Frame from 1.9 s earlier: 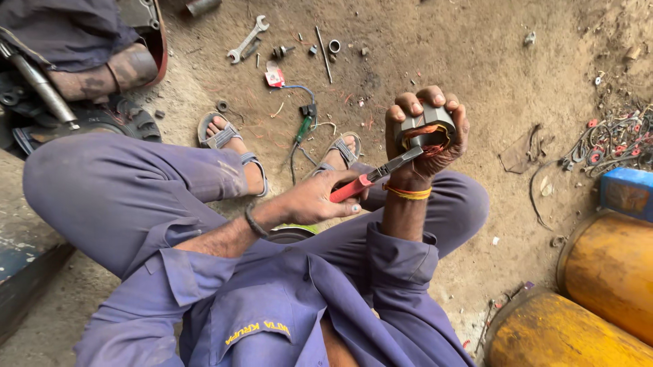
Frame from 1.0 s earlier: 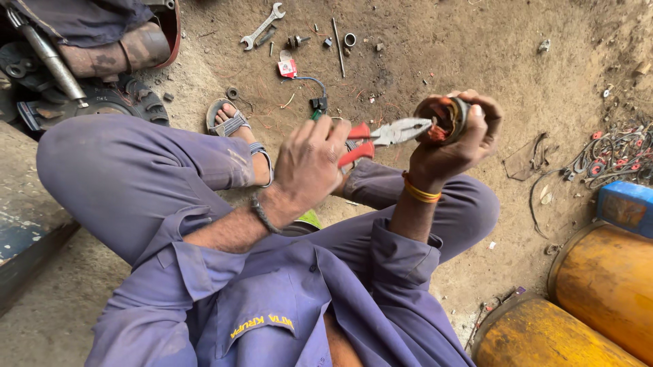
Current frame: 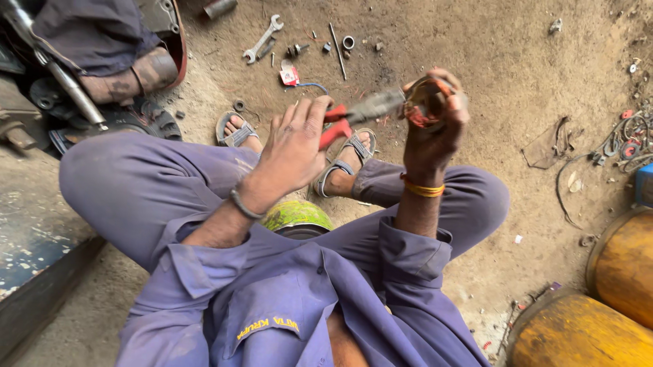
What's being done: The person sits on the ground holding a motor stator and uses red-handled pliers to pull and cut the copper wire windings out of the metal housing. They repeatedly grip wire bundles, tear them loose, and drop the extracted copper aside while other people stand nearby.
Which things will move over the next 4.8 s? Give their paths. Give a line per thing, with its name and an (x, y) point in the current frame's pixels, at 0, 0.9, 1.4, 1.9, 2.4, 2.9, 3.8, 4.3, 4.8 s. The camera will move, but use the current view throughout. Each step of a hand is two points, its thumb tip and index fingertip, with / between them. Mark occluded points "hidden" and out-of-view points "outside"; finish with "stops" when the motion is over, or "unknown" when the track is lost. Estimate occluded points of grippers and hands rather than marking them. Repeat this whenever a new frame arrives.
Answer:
red-handled pliers: (349, 116) (359, 160) (351, 161) (344, 151) (345, 158) (355, 152) (364, 128) (374, 136) (373, 142)
motor stator with copper windings: (426, 103) (429, 115) (397, 119) (377, 120) (393, 114) (417, 112) (415, 99) (426, 106) (430, 114)
left hand: (323, 141)/(328, 98) (350, 191)/(351, 144) (340, 181)/(336, 164) (329, 168)/(323, 158) (355, 166)/(356, 175) (351, 178)/(360, 166) (334, 166)/(342, 164) (352, 167)/(354, 156) (343, 175)/(355, 164)
right hand: (464, 99)/(439, 69) (422, 139)/(425, 82) (385, 115)/(381, 107) (367, 117)/(364, 102) (387, 113)/(384, 89) (443, 101)/(438, 76) (414, 89)/(405, 70) (425, 94)/(419, 73) (440, 113)/(433, 88)

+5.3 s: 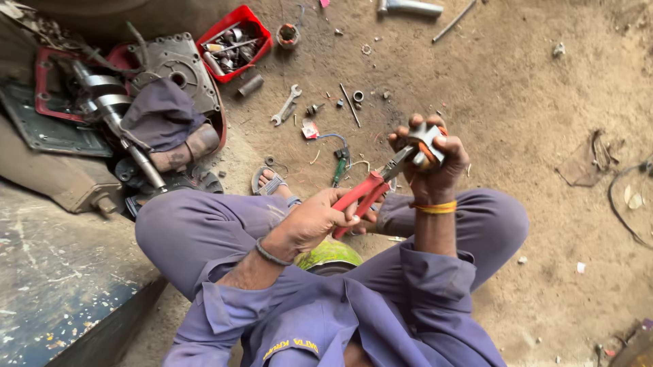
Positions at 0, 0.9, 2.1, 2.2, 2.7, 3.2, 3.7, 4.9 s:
red-handled pliers: (377, 183) (375, 184) (358, 180) (362, 188) (366, 186) (366, 188) (358, 196) (370, 192)
motor stator with copper windings: (425, 146) (426, 150) (398, 152) (400, 153) (404, 153) (407, 155) (398, 161) (408, 159)
left hand: (354, 223)/(356, 217) (340, 218)/(354, 213) (339, 209)/(350, 190) (346, 217)/(359, 207) (357, 215)/(361, 206) (361, 212)/(351, 200) (347, 224)/(336, 211) (362, 214)/(362, 206)
right hand: (443, 139)/(435, 121) (440, 134)/(434, 122) (401, 144)/(390, 127) (405, 149)/(392, 132) (413, 145)/(400, 128) (419, 142)/(414, 127) (403, 149)/(388, 141) (436, 128)/(421, 124)

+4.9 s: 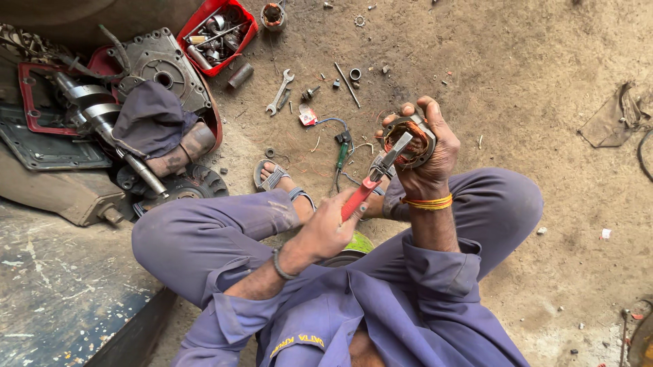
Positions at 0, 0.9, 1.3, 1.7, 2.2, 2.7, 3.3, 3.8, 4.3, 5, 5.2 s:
red-handled pliers: (371, 180) (371, 175) (352, 166) (333, 160) (341, 151) (337, 151) (332, 142) (339, 156) (343, 160) (320, 150) (312, 133)
motor stator with copper windings: (409, 142) (399, 139) (383, 136) (384, 146) (370, 136) (367, 137) (371, 135) (388, 164) (400, 167) (496, 128) (485, 118)
left hand: (365, 205)/(364, 196) (377, 192)/(372, 177) (360, 185)/(355, 181) (333, 199)/(338, 198) (354, 172)/(356, 175) (350, 164)/(357, 171) (344, 161)/(347, 173) (314, 178)/(315, 151) (336, 184)/(350, 175) (319, 168)/(323, 169) (311, 152)/(319, 156)
right hand: (437, 105)/(421, 102) (417, 111)/(387, 114) (404, 104)/(369, 119) (376, 156)/(366, 106) (369, 133)/(370, 111) (373, 126)/(370, 106) (355, 136)/(354, 113) (373, 189)/(357, 159) (399, 181)/(368, 132) (535, 120)/(487, 88) (523, 97)/(490, 83)

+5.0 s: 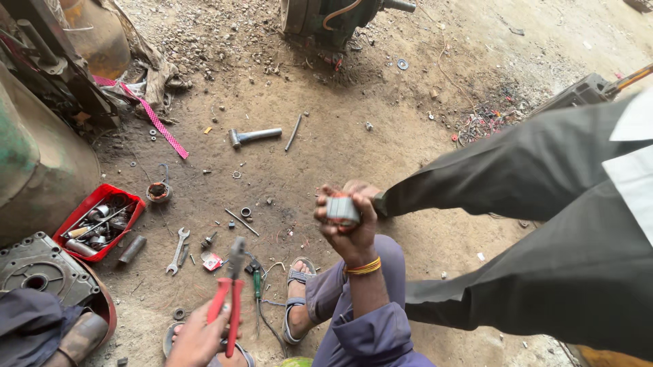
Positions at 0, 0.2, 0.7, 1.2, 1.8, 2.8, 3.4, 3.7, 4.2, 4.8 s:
red-handled pliers: (230, 284) (216, 272) (219, 269) (264, 282) (246, 278) (286, 281) (275, 275) (272, 272) (274, 281) (309, 334)
motor stator with copper windings: (342, 211) (338, 208) (321, 213) (326, 210) (318, 212) (304, 223) (285, 227) (280, 229) (281, 236) (357, 196)
left hand: (232, 302)/(238, 302) (220, 288)/(230, 290) (224, 286)/(235, 285) (262, 306)/(271, 300) (249, 296)/(255, 291) (286, 307)/(286, 286) (275, 294)/(278, 281) (268, 294)/(283, 283) (276, 300)/(292, 302) (319, 347)/(326, 348)
right hand: (358, 198)/(325, 190) (350, 188)/(330, 187) (333, 203)/(312, 187) (343, 194)/(323, 193) (333, 195)/(313, 194) (320, 201)/(287, 207) (308, 204)/(266, 213) (292, 213)/(269, 204) (285, 218)/(270, 209) (380, 177)/(368, 181)

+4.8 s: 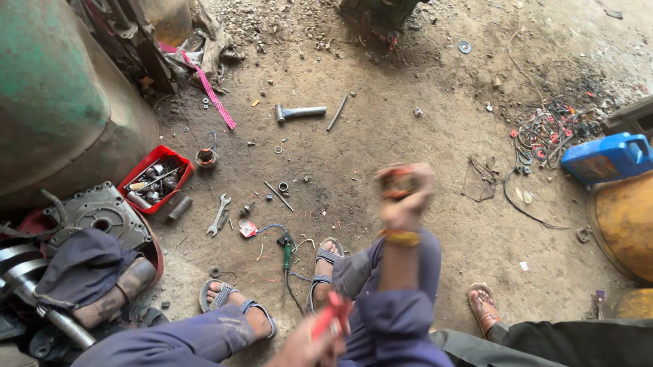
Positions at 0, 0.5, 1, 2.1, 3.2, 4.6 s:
red-handled pliers: (333, 313) (291, 277) (295, 246) (287, 242) (302, 259) (292, 246)
motor stator with copper windings: (399, 185) (394, 189) (359, 196) (372, 188) (341, 219) (349, 209)
left hand: (341, 326)/(347, 329) (295, 293)/(306, 293) (294, 276)/(293, 274) (286, 263)/(298, 251) (292, 277)/(309, 276) (299, 282)/(291, 271)
right hand: (426, 167)/(413, 170) (417, 169)/(388, 170) (393, 178)/(349, 170) (408, 175)/(367, 168) (327, 218)/(329, 211) (363, 193)/(351, 190)

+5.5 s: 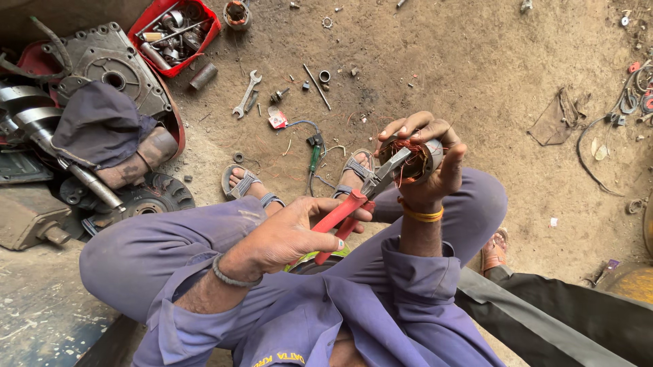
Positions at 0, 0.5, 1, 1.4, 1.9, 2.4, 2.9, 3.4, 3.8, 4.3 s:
red-handled pliers: (361, 197) (357, 190) (345, 191) (343, 194) (366, 212) (363, 215) (364, 215) (371, 231) (329, 180) (346, 183)
motor stator with copper windings: (412, 159) (393, 152) (380, 142) (375, 154) (414, 152) (412, 156) (414, 159) (438, 178) (372, 147) (374, 131)
left hand: (341, 247)/(366, 220) (355, 225)/(362, 209) (348, 219)/(337, 193) (322, 218)/(327, 192) (370, 250)/(367, 239) (366, 247)/(364, 239) (362, 245)/(362, 231) (365, 265)/(370, 250) (310, 202)/(316, 177) (352, 216)/(350, 206)
right hand: (465, 150)/(415, 141) (419, 133)/(401, 133) (436, 109)/(377, 102) (379, 135)/(363, 132) (441, 146)/(421, 138) (448, 143)/(401, 126) (434, 136)/(415, 143) (470, 167)/(442, 150) (413, 122)/(375, 142) (423, 117)/(377, 95)

